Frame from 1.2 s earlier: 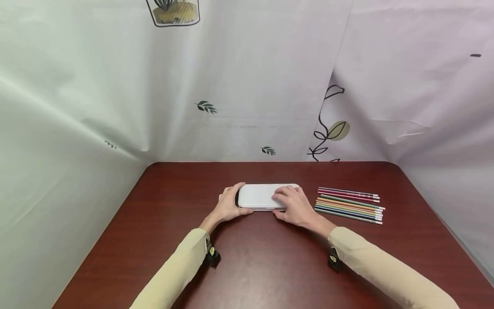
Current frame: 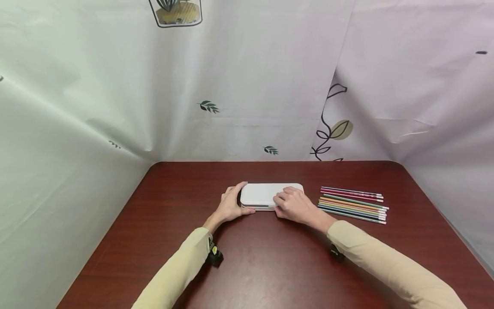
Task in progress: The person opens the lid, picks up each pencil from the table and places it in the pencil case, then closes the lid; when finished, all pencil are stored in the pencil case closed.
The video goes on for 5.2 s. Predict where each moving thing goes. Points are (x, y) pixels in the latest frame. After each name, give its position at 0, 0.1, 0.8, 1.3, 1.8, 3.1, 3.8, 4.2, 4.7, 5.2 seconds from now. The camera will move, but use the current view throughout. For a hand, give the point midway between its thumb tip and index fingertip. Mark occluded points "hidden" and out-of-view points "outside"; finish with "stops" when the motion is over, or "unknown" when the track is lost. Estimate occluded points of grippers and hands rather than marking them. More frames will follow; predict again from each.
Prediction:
right hand: (274, 206) (273, 204) (290, 184) (298, 172) (301, 168) (300, 166) (301, 166) (319, 179) (352, 213) (359, 220)

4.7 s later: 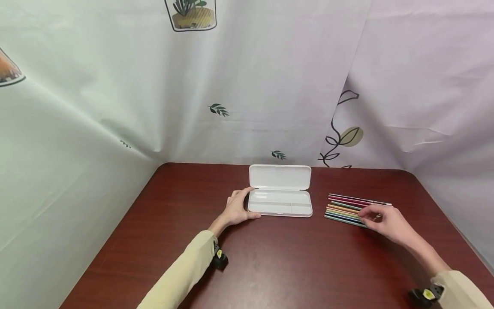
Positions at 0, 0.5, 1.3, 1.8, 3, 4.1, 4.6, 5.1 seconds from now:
light teal pencil: (360, 225) (360, 225) (360, 225) (360, 225) (357, 225) (331, 207) (314, 202) (298, 199)
right hand: (361, 221) (368, 229) (373, 231) (374, 232) (372, 233) (344, 214) (326, 208) (310, 203)

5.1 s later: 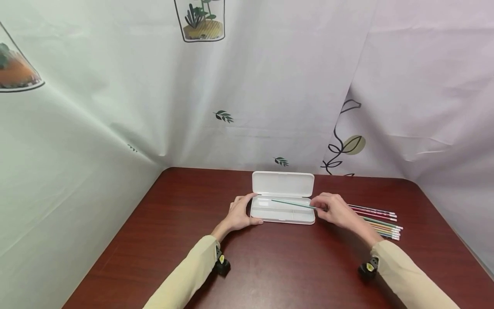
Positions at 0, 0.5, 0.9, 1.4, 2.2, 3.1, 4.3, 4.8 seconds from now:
light teal pencil: (301, 205) (288, 204) (284, 204) stops
right hand: (313, 210) (301, 208) (295, 207) (292, 208) (304, 203) (372, 233) (374, 237) (374, 238)

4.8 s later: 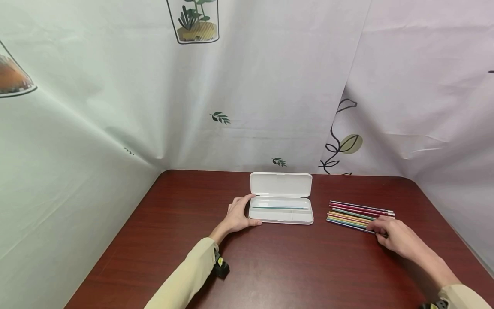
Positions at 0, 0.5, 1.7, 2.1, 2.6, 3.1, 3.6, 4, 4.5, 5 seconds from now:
dark blue pencil: (361, 229) (361, 229) (331, 213) (316, 208) (295, 205) (285, 206) (281, 207) stops
right hand: (373, 237) (373, 237) (340, 219) (325, 213) (307, 209) (295, 208) (293, 209) (291, 209) (295, 206) (344, 215)

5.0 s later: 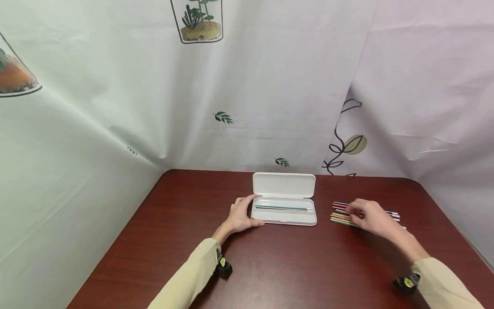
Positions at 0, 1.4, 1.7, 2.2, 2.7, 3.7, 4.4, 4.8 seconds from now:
green pencil: hidden (366, 228) (365, 229) (366, 230) (361, 226) (336, 215) (319, 210) (309, 208)
right hand: (348, 217) (379, 236) (380, 236) (380, 239) (375, 235) (349, 221) (332, 215) (322, 212)

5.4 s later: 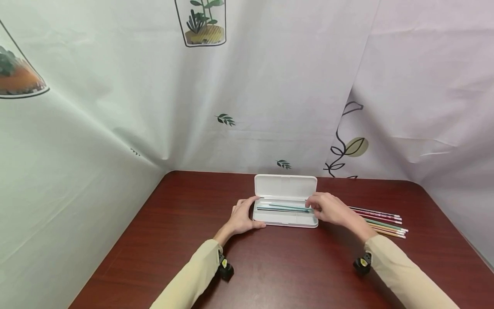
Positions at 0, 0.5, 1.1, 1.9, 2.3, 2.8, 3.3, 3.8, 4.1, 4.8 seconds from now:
green pencil: (298, 208) (290, 208) (286, 209) stops
right hand: (309, 212) (302, 211) (298, 211) (295, 211) (295, 210) (322, 213) (365, 226) (376, 233) stops

